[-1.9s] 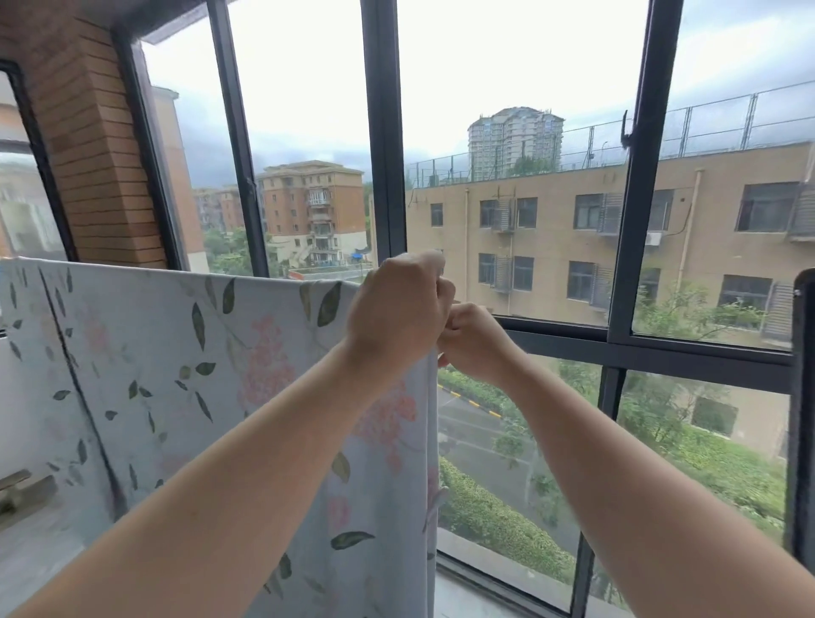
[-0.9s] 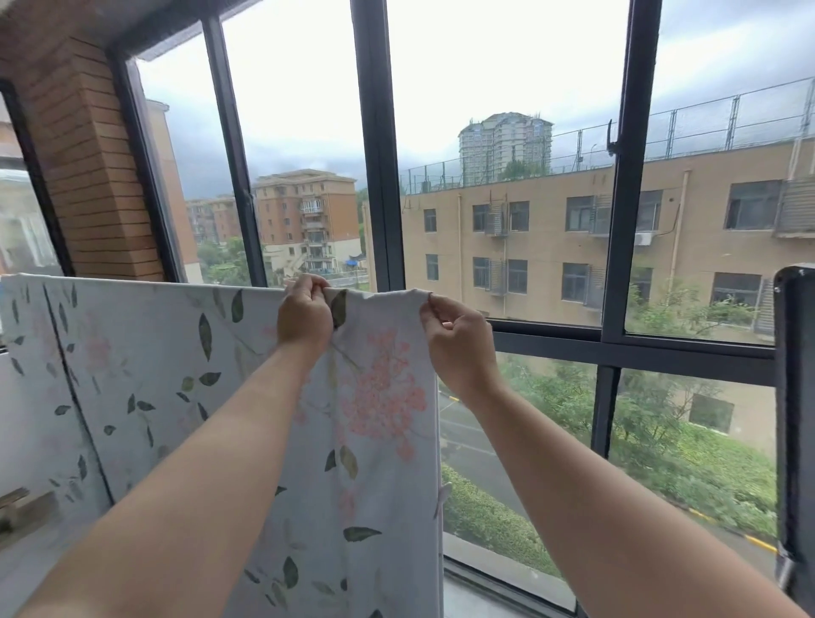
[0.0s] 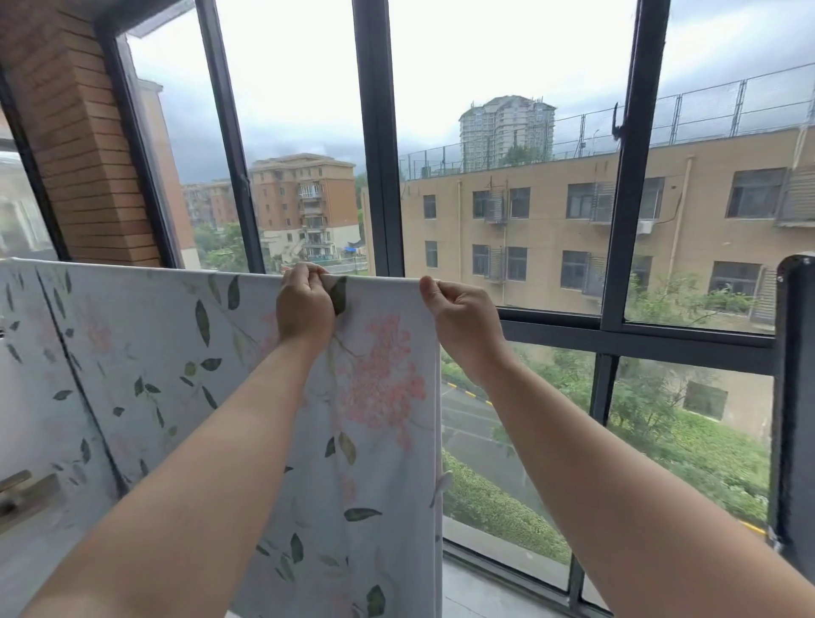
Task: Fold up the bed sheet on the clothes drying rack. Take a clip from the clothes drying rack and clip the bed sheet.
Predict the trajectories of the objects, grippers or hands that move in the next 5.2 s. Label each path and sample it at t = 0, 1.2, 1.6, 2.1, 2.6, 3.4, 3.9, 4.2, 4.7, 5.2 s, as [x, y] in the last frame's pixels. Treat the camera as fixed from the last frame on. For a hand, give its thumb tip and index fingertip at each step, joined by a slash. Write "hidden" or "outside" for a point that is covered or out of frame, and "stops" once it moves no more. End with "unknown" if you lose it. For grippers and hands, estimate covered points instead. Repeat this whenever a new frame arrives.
floral bed sheet: [255, 427] [306, 387] stops
left hand: [306, 278]/[324, 281] [309, 431]/[305, 428] [153, 553]/[150, 556] outside outside outside outside outside [18, 356]/[20, 359] [10, 365]/[50, 348]
right hand: [427, 278]/[431, 314] [347, 416]/[342, 436] [224, 484]/[217, 497] outside outside outside outside outside [0, 375]/[11, 385] [8, 381]/[24, 382]

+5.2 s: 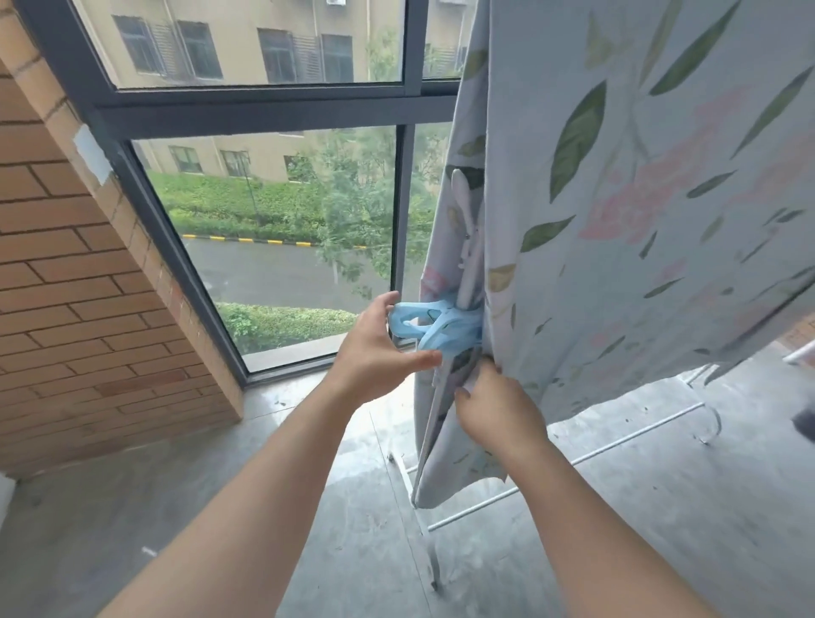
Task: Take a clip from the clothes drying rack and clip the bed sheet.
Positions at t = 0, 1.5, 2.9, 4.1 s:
large light blue clip: [418, 320] [432, 328] [403, 330] [778, 58]
large light blue clip: [453, 331] [496, 320] [537, 374] outside
left hand: [441, 357]/[397, 293] [420, 335]/[408, 314] [423, 327]/[357, 295] outside
right hand: [467, 382]/[476, 365] [497, 325]/[507, 297] [530, 384]/[538, 361] outside/[757, 138]

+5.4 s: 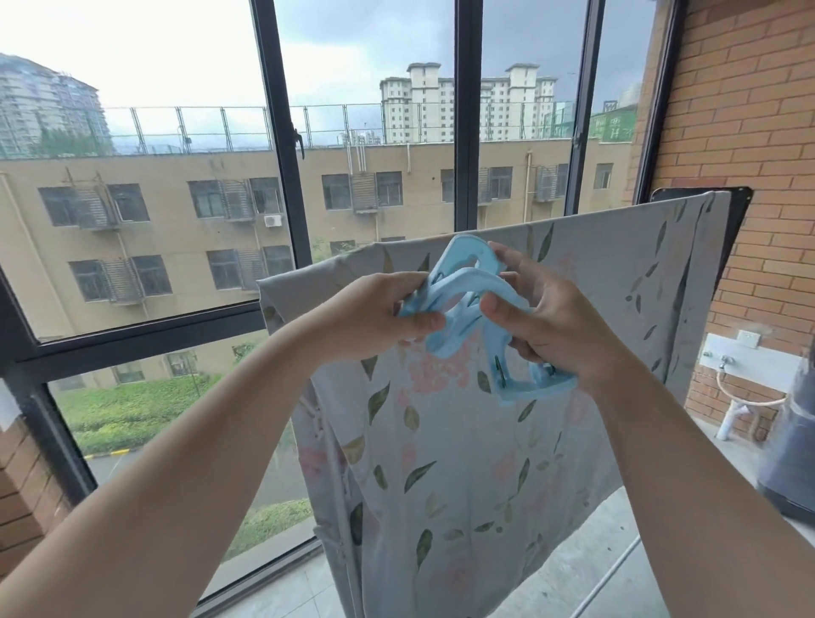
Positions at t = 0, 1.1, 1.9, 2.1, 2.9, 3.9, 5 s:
large light blue clip: [452, 288] [411, 209] [393, 220] [393, 220] [393, 220] hidden hidden
large light blue clip: [522, 357] [473, 238] [496, 278] [547, 306] [715, 303] [814, 234] [784, 196]
left hand: [446, 319]/[440, 308] [365, 248]/[354, 273] [455, 285]/[435, 242] [542, 365]/[520, 317] [702, 320]/[675, 305] outside/[799, 241] [725, 191]/[716, 184]
right hand: [485, 290]/[489, 243] [423, 182]/[429, 166] [482, 189]/[482, 204] [547, 213]/[536, 235] [790, 228]/[716, 273] outside [801, 166]/[803, 180]

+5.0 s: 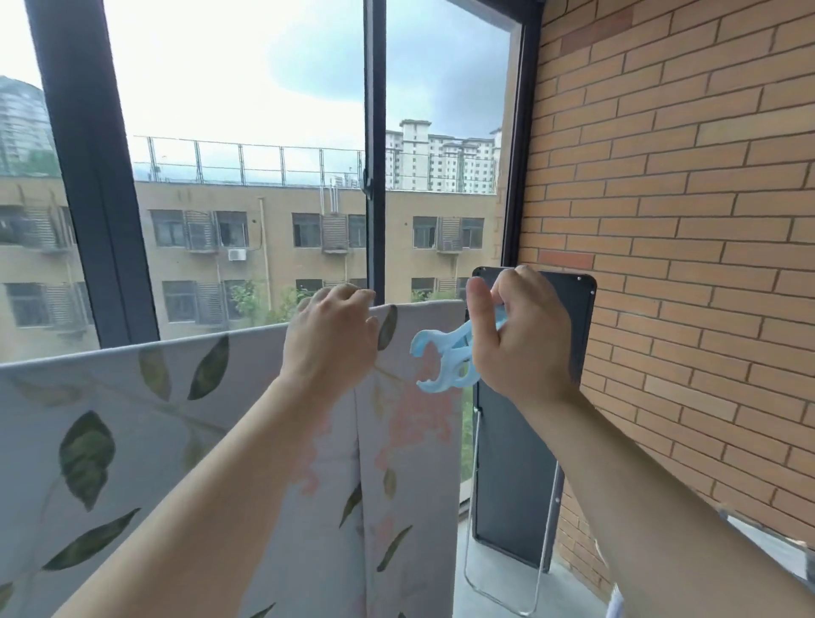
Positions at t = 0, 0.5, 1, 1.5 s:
large light blue clip: [455, 353] [413, 293] [393, 298] [395, 295]
left hand: [372, 314]/[371, 293] [376, 304]/[367, 322] [363, 308]/[360, 301] [362, 308]/[363, 314]
right hand: [483, 277]/[503, 314] [409, 222]/[433, 248] [345, 233]/[374, 255] [350, 241]/[359, 247]

